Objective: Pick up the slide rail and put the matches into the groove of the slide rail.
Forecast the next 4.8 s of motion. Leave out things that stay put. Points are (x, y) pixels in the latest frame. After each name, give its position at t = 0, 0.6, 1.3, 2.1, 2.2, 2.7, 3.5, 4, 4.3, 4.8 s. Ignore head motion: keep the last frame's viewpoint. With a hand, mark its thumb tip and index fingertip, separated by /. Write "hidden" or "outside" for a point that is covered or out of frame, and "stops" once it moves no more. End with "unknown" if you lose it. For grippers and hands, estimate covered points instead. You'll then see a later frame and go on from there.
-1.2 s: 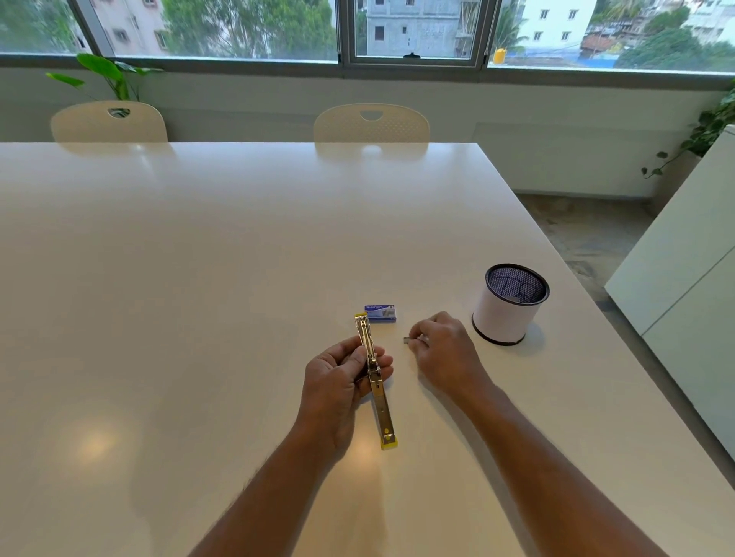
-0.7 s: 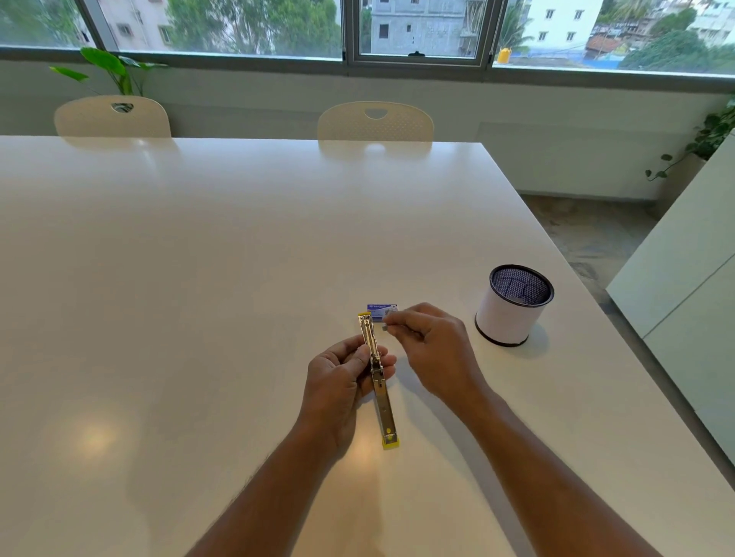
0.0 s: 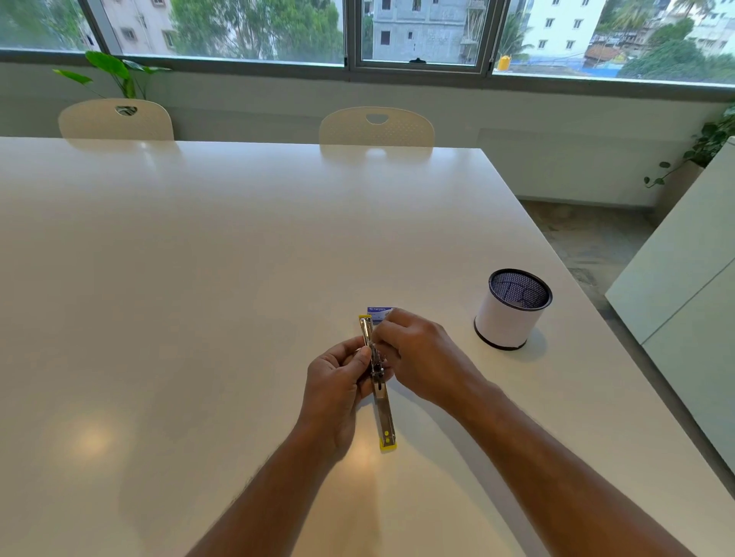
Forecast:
yellow-tipped metal stapler (slide rail): (377, 378) (377, 380) (376, 381) (377, 382) (377, 381) (376, 382) (377, 385) (373, 374) (372, 347) (380, 346)
right hand: (382, 346)/(379, 348) (376, 349)/(376, 352) (385, 350)/(367, 357) (386, 348)/(372, 341) (387, 347)/(371, 341) (379, 362)/(378, 355) (376, 350)/(370, 347) (379, 405)/(371, 383) (373, 351)/(371, 345) (380, 327)/(382, 324)

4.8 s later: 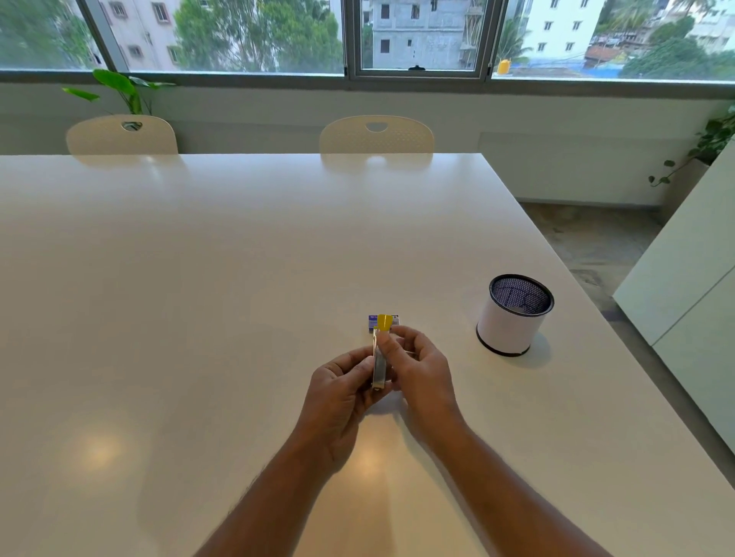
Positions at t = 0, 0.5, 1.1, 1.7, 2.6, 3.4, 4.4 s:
yellow-tipped metal stapler (slide rail): (380, 355) (384, 357) (391, 366) (389, 368) (389, 367) (392, 352) (389, 352)
left hand: (370, 361)/(385, 350) (370, 340)/(382, 346) (379, 329)/(396, 335) (382, 335)/(394, 337) (380, 336)/(394, 337) (377, 368)/(372, 328) (370, 364)/(369, 332)
right hand: (380, 336)/(382, 333) (378, 332)/(371, 335) (387, 343)/(375, 338) (389, 343)/(375, 337) (390, 342)/(376, 337) (410, 364)/(403, 336) (405, 359)/(399, 335)

